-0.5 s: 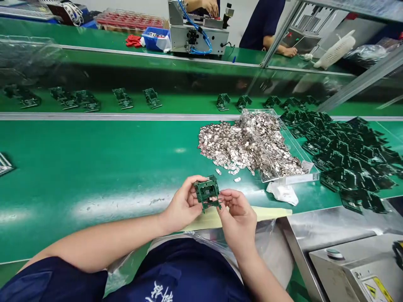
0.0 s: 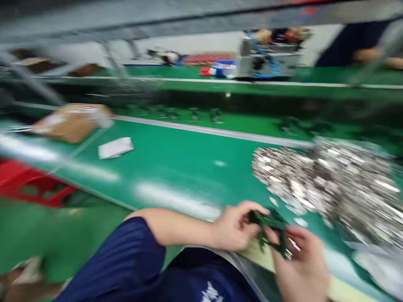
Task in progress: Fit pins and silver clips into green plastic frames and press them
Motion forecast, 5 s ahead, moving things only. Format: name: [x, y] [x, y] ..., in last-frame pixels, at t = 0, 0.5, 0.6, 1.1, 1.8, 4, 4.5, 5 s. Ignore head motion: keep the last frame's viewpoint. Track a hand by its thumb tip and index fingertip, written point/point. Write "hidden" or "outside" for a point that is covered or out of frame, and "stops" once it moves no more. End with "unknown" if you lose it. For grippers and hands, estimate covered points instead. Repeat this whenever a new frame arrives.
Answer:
green plastic frame: [269, 228] [231, 240] [212, 248] [201, 219] [239, 214] hidden hidden [252, 208]
left hand: [258, 232]/[264, 215] [226, 256]/[224, 228] [205, 259]/[204, 232] [200, 220]/[199, 206] [226, 229]/[224, 191] [57, 198]/[103, 176] [111, 163]/[99, 159] [222, 272]/[223, 190]
right hand: [262, 233]/[282, 228] [233, 249]/[243, 227] [209, 253]/[222, 230] [202, 221]/[211, 212] [237, 230]/[247, 214] unknown

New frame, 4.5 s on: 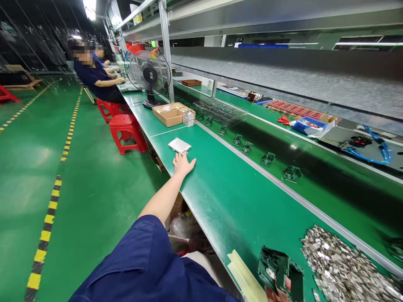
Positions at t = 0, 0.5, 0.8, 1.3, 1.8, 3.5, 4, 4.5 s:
green plastic frame: hidden [302, 286] outside outside [304, 274] hidden [251, 175] outside
left hand: [196, 160]/[190, 153] outside/[279, 245] outside/[303, 271] outside [308, 289]/[297, 267] unknown

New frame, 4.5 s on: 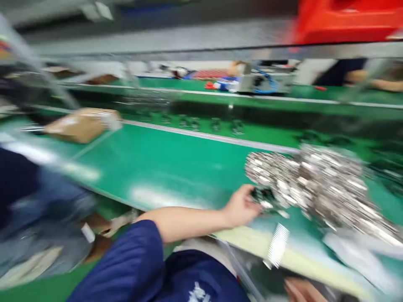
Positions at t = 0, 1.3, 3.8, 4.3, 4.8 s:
green plastic frame: [264, 198] [268, 252] [297, 127] [275, 132] [275, 132]
left hand: [271, 214]/[261, 196] [279, 254]/[283, 241] [319, 137]/[313, 124] [285, 142]/[275, 132] [175, 183]/[175, 173]

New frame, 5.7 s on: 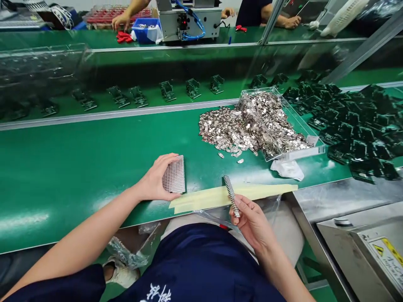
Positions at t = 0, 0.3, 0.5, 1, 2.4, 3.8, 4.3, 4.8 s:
green plastic frame: [193, 87] [193, 87] [193, 87] [193, 87] [193, 87] [173, 149] [199, 175] [215, 192]
narrow strip of metal pins: [231, 196] [221, 191] [217, 191] [213, 190] hidden hidden hidden hidden
wide sheet of metal pins: [174, 175] [196, 188] [198, 190] [204, 191] [235, 183] stops
small silver clip: [241, 161] [241, 161] [241, 161] [241, 161] [242, 163] [254, 170] [219, 189] hidden
left hand: [179, 192]/[181, 160] [198, 209]/[205, 172] [198, 208]/[206, 173] [201, 210]/[211, 176] [189, 132]/[190, 131] [185, 158]/[167, 128] [206, 185]/[196, 165] [219, 205]/[214, 182]
right hand: [234, 198]/[231, 198] [221, 196]/[220, 197] [216, 197]/[215, 199] [215, 195]/[213, 198] [243, 160]/[241, 163] [260, 169]/[260, 169] [225, 189]/[224, 193] [222, 193]/[220, 197]

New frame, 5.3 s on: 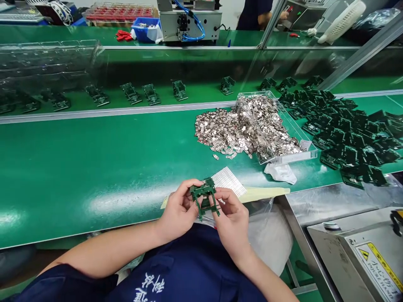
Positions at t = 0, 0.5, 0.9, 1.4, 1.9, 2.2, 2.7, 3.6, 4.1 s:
green plastic frame: [205, 197] [218, 211] [248, 182] [249, 181] [246, 180] [247, 187] [249, 190] [256, 198] outside
left hand: [205, 200]/[203, 186] [216, 207]/[213, 195] [244, 180]/[244, 168] [242, 182]/[242, 169] [243, 182]/[236, 170] [241, 188]/[239, 175] [243, 191]/[241, 179] [241, 200]/[243, 187] outside/[392, 282]
right hand: [211, 199]/[211, 199] [229, 212]/[230, 211] [221, 209]/[217, 220] [222, 210]/[217, 217] [245, 218]/[238, 224] [248, 210]/[243, 212] [259, 204]/[255, 204] [249, 195]/[249, 200] outside

